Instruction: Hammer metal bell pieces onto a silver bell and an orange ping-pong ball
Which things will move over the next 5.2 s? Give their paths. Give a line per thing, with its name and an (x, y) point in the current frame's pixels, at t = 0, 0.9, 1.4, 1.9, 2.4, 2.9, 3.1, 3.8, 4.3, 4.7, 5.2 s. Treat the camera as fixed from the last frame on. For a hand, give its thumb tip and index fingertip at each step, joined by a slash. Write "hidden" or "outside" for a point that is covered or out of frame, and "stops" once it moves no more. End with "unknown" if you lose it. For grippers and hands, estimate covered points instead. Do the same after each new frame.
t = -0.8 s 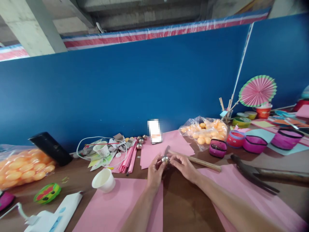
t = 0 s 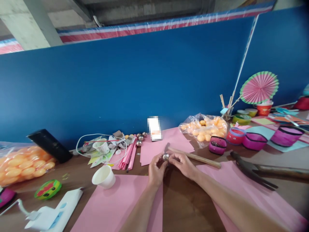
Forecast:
small wooden-handled hammer: (191, 156) (191, 156) (191, 156) (191, 156) (191, 156) (191, 156) (191, 156) (191, 155) (183, 158) stops
silver bell with orange ball inside: (166, 157) (165, 157) (166, 159) (166, 158) (166, 159) (166, 158) (165, 158) (154, 155) stops
left hand: (167, 161)/(164, 151) (167, 161)/(165, 153) (167, 162)/(167, 154) (167, 162)/(167, 154) (167, 163)/(168, 154) (167, 162)/(166, 153) (166, 160)/(166, 153) (152, 155)/(151, 150) (151, 154)/(153, 153) stops
right hand: (170, 159)/(170, 163) (170, 159)/(170, 163) (170, 159)/(170, 162) (170, 160)/(170, 160) (169, 160)/(170, 161) (171, 157)/(169, 156) (170, 159)/(169, 156) (183, 152)/(178, 150) (176, 157)/(169, 149) stops

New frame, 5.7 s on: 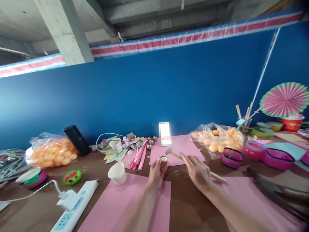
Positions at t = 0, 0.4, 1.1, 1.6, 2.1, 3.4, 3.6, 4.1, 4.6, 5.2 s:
small wooden-handled hammer: (194, 164) (195, 165) (194, 166) (193, 166) (195, 165) (205, 164) stops
silver bell with orange ball inside: (164, 159) (162, 159) (163, 159) (162, 160) (163, 160) (167, 160) (168, 161) stops
left hand: (161, 157)/(163, 159) (159, 157)/(161, 155) (160, 158)/(162, 159) (159, 159)/(163, 159) (160, 158)/(164, 158) (164, 160)/(166, 160) (165, 160)/(167, 160) stops
right hand: (188, 162)/(180, 153) (188, 162)/(181, 153) (187, 163)/(180, 154) (187, 163)/(179, 155) (188, 162)/(181, 153) (183, 164)/(179, 163) (179, 170)/(175, 169) (181, 171)/(180, 172) (181, 169)/(180, 171) (180, 168)/(179, 170)

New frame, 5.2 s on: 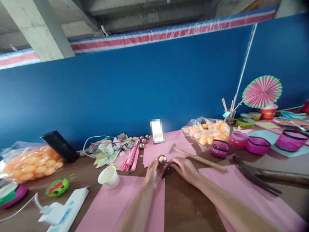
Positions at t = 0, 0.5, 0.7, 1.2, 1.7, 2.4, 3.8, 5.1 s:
left hand: (159, 158)/(161, 159) (161, 159)/(161, 155) (162, 160)/(162, 154) (166, 160)/(165, 152) (167, 161)/(165, 156) (169, 162)/(165, 153) stops
right hand: (173, 164)/(172, 166) (175, 159)/(172, 159) (174, 159)/(173, 161) (172, 160)/(172, 161) (172, 161)/(171, 162) (172, 161)/(172, 163) (172, 162)/(172, 164) (172, 161)/(172, 160)

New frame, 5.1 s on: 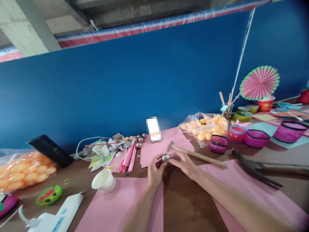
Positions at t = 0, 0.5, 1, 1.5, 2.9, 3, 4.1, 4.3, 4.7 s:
silver bell with orange ball inside: (165, 158) (165, 158) (165, 159) (165, 159) (159, 157) (159, 157) (164, 158) stops
left hand: (167, 162)/(163, 153) (167, 162)/(163, 152) (165, 160)/(165, 156) (162, 158)/(164, 156) (155, 156)/(157, 157) (155, 156)/(157, 157) (164, 160)/(163, 153) (166, 161)/(163, 154) (167, 162)/(164, 153)
right hand: (169, 160)/(170, 159) (170, 158)/(169, 158) (169, 162)/(168, 158) (168, 161)/(166, 155) (169, 166)/(169, 169) (170, 165)/(169, 167) (171, 156)/(170, 158) (171, 158)/(171, 160) (170, 159)/(171, 161)

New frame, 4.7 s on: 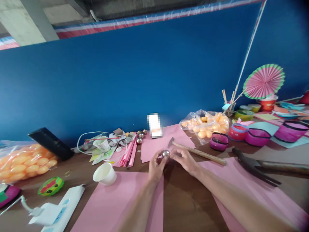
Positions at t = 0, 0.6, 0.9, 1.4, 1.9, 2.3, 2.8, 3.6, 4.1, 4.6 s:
small wooden-handled hammer: (195, 151) (195, 151) (195, 151) (195, 151) (195, 151) (195, 151) (195, 151) (195, 147) (184, 154) (183, 155)
silver bell with orange ball inside: (166, 153) (166, 153) (166, 153) (166, 154) (166, 154) (166, 154) (166, 153) (159, 152) (157, 152) (157, 152)
left hand: (168, 157)/(165, 149) (168, 158)/(164, 149) (168, 158)/(164, 149) (168, 158)/(164, 149) (168, 158)/(165, 149) (168, 158)/(167, 149) (168, 157)/(166, 149) (156, 152)/(158, 149) (154, 151)/(156, 150) (153, 150)/(155, 148)
right hand: (171, 155)/(171, 157) (171, 155)/(172, 158) (171, 155)/(172, 158) (171, 155)/(172, 158) (171, 156)/(171, 156) (171, 156)/(171, 157) (171, 154)/(170, 153) (188, 146)/(186, 146) (177, 152)/(172, 146) (177, 153)/(171, 147)

